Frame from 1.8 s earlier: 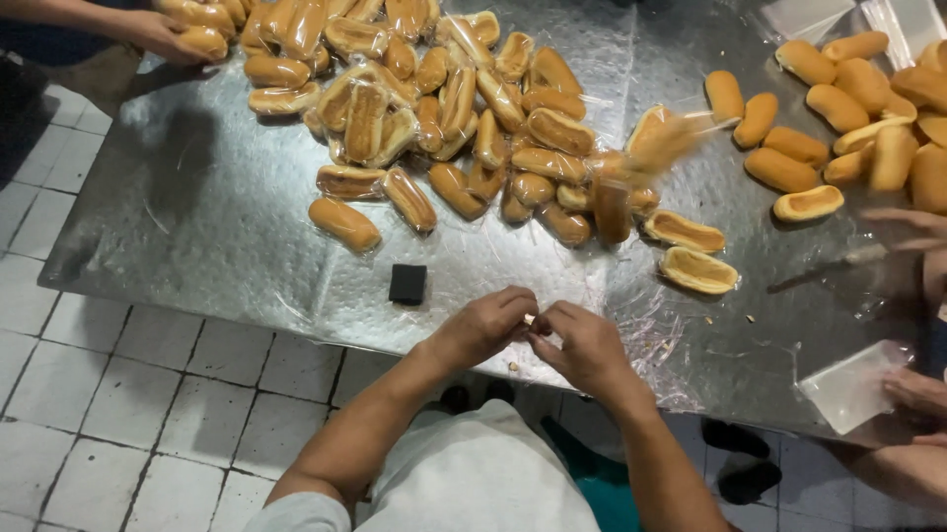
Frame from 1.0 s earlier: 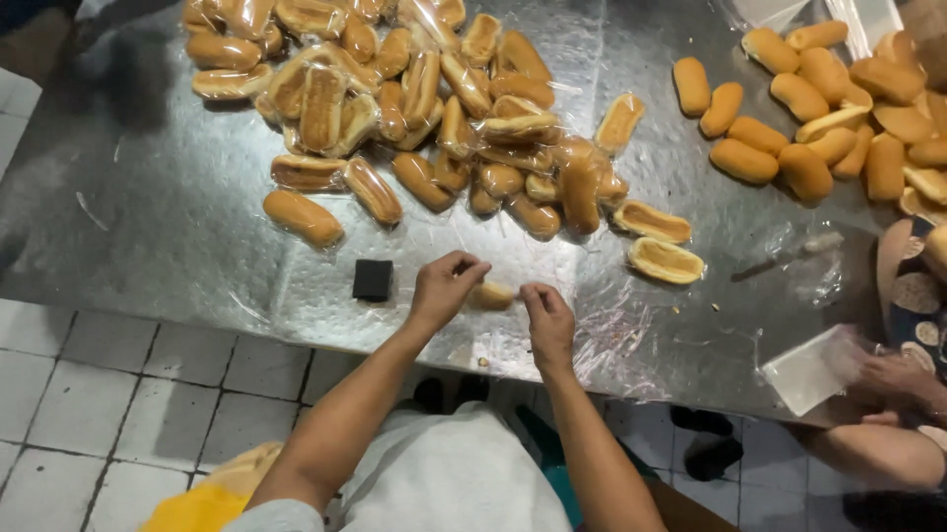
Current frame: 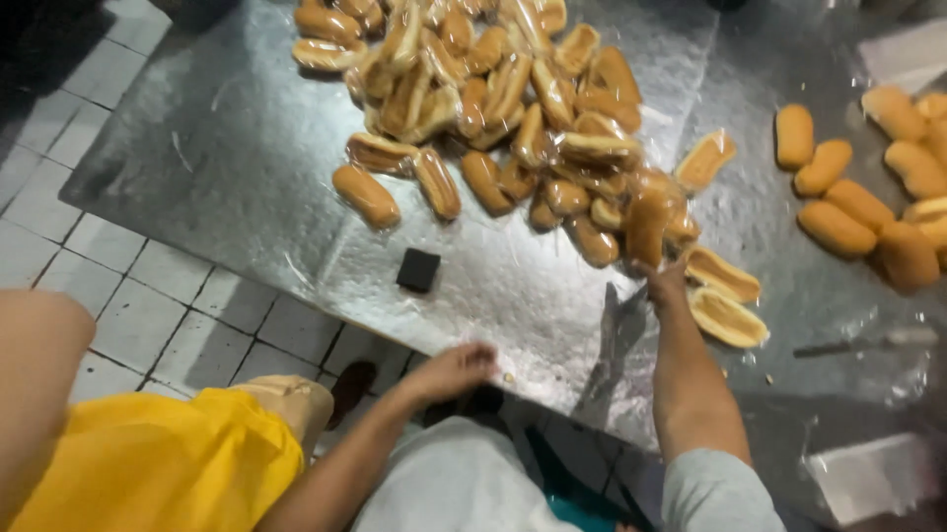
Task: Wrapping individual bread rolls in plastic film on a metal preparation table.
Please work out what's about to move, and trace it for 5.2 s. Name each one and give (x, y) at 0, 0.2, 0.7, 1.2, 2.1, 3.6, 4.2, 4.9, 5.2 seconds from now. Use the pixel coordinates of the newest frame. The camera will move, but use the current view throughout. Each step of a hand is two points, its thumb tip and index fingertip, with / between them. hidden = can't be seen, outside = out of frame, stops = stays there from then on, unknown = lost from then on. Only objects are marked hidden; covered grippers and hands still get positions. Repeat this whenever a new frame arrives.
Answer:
bread roll in clear wrapper: (647, 223) (643, 234) (548, 398) (536, 417) (551, 444) (560, 313) (510, 195) hidden hidden
bread roll in clear wrapper: hidden hidden hidden hidden hidden (630, 208) (630, 208) (587, 333) (561, 410)
left hand: (497, 361)/(497, 348) (494, 371)/(490, 348) (534, 407)/(546, 376) (468, 383)/(487, 358) (535, 381)/(538, 373) (532, 316)/(525, 311) (449, 235)/(449, 231) (558, 357)/(569, 320) (557, 409)/(564, 403)
right hand: (633, 258)/(680, 249) (619, 270)/(645, 265) (559, 408)/(560, 370) (558, 402)/(562, 396) (556, 401)/(557, 397) (565, 341)/(576, 336) (648, 276)/(644, 286) (615, 364)/(605, 340) (580, 419)/(571, 396)

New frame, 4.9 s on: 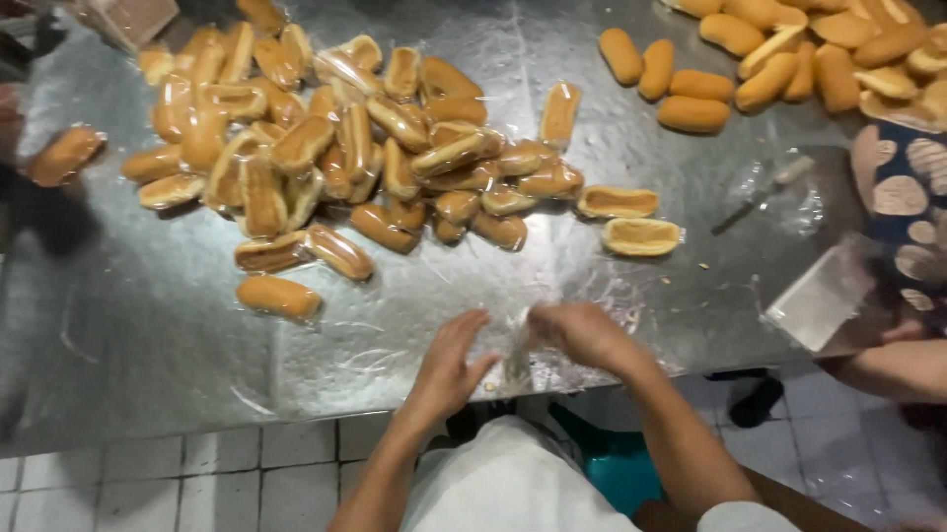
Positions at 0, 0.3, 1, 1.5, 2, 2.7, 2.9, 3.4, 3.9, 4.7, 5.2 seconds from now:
bread roll in clear wrapper: (511, 325) (517, 405) (503, 372) (512, 365) (509, 368) (501, 360) (491, 386) (501, 391) (467, 363) (459, 340) (475, 336)
left hand: (496, 359)/(490, 322) (519, 404)/(522, 395) (491, 376)/(491, 370) (493, 369)/(495, 362) (492, 368)/(493, 364) (491, 376)/(490, 378) (490, 381)/(487, 378) (494, 387)/(489, 387) (462, 316)/(461, 315) (445, 292)/(449, 296) (457, 287)/(458, 290)
right hand: (549, 337)/(532, 321) (541, 402)/(524, 386) (520, 381)/(512, 372) (523, 377)/(518, 370) (521, 377)/(515, 372) (516, 368)/(516, 363) (494, 384)/(500, 378) (526, 392)/(530, 398) (505, 326)/(505, 324) (511, 320)/(509, 325) (499, 296)/(498, 294)

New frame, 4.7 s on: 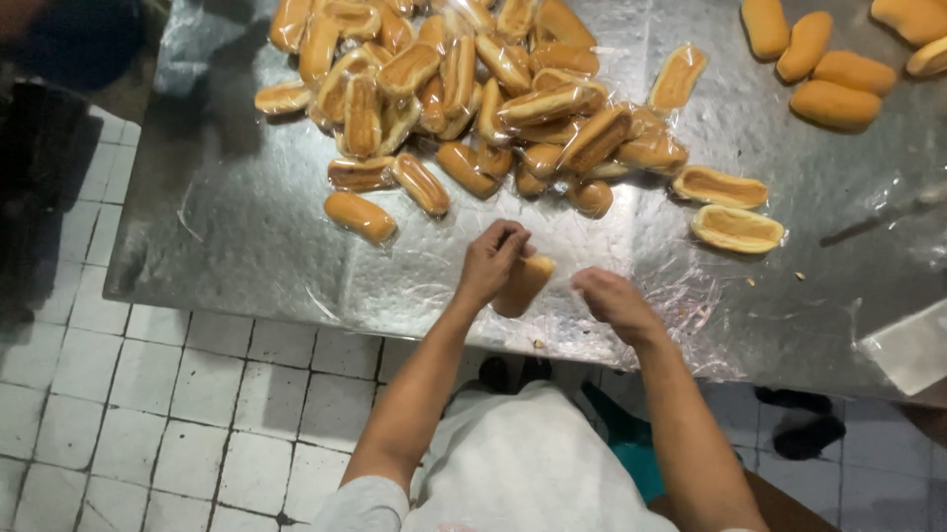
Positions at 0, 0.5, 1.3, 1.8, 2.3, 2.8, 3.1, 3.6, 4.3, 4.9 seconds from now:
bread roll in clear wrapper: (522, 285) (534, 287) (480, 180) (437, 185) stops
bread roll in clear wrapper: (595, 139) (595, 139) (595, 139) (569, 190) (547, 350) (560, 335) (549, 333) (550, 336) (545, 316) (537, 307)
left hand: (522, 233)/(524, 239) (532, 232)/(532, 236) (445, 229)/(414, 216) (491, 302)/(475, 267) (556, 373)/(559, 328) (532, 344)/(531, 337) (521, 332)/(524, 326) (536, 339)/(530, 336) (540, 275)/(537, 274) (530, 324)/(522, 315)
right hand: (579, 276)/(575, 281) (570, 251)/(569, 249) (575, 214)/(576, 222) (571, 215)/(575, 225) (571, 345)/(581, 309) (572, 329)/(567, 322) (567, 335)/(565, 335) (557, 350)/(562, 348) (618, 310)/(624, 284) (560, 333)/(564, 339)

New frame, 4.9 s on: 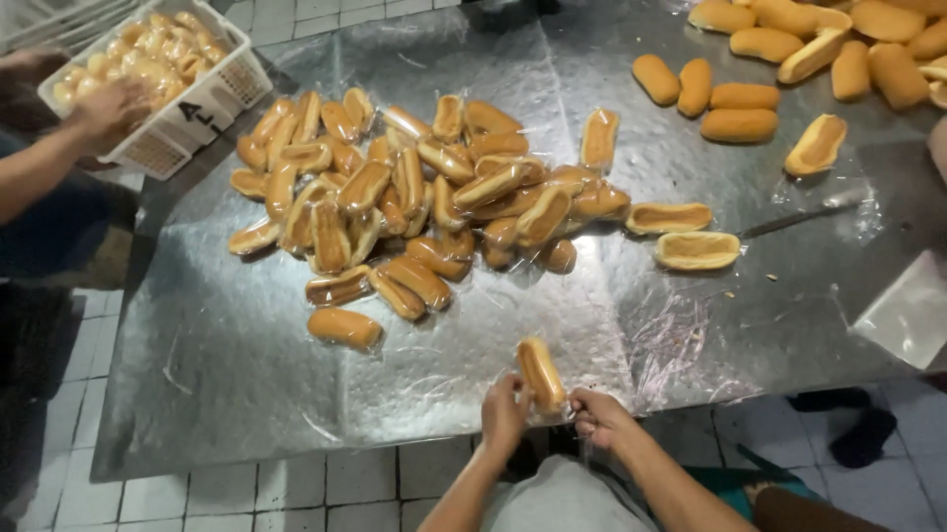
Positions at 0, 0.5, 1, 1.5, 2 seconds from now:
bread roll in clear wrapper: (540, 375) (492, 329) hidden hidden hidden
bread roll in clear wrapper: (543, 213) (543, 213) (543, 213) (573, 368) (555, 424)
left hand: (539, 395)/(528, 388) (460, 330)/(452, 312) (522, 260)/(524, 257) (582, 350)/(570, 336) (567, 441)/(566, 372)
right hand: (572, 397)/(577, 402) (609, 360)/(612, 367) (675, 405)/(674, 410) (564, 372)/(578, 334) (580, 420)/(571, 416)

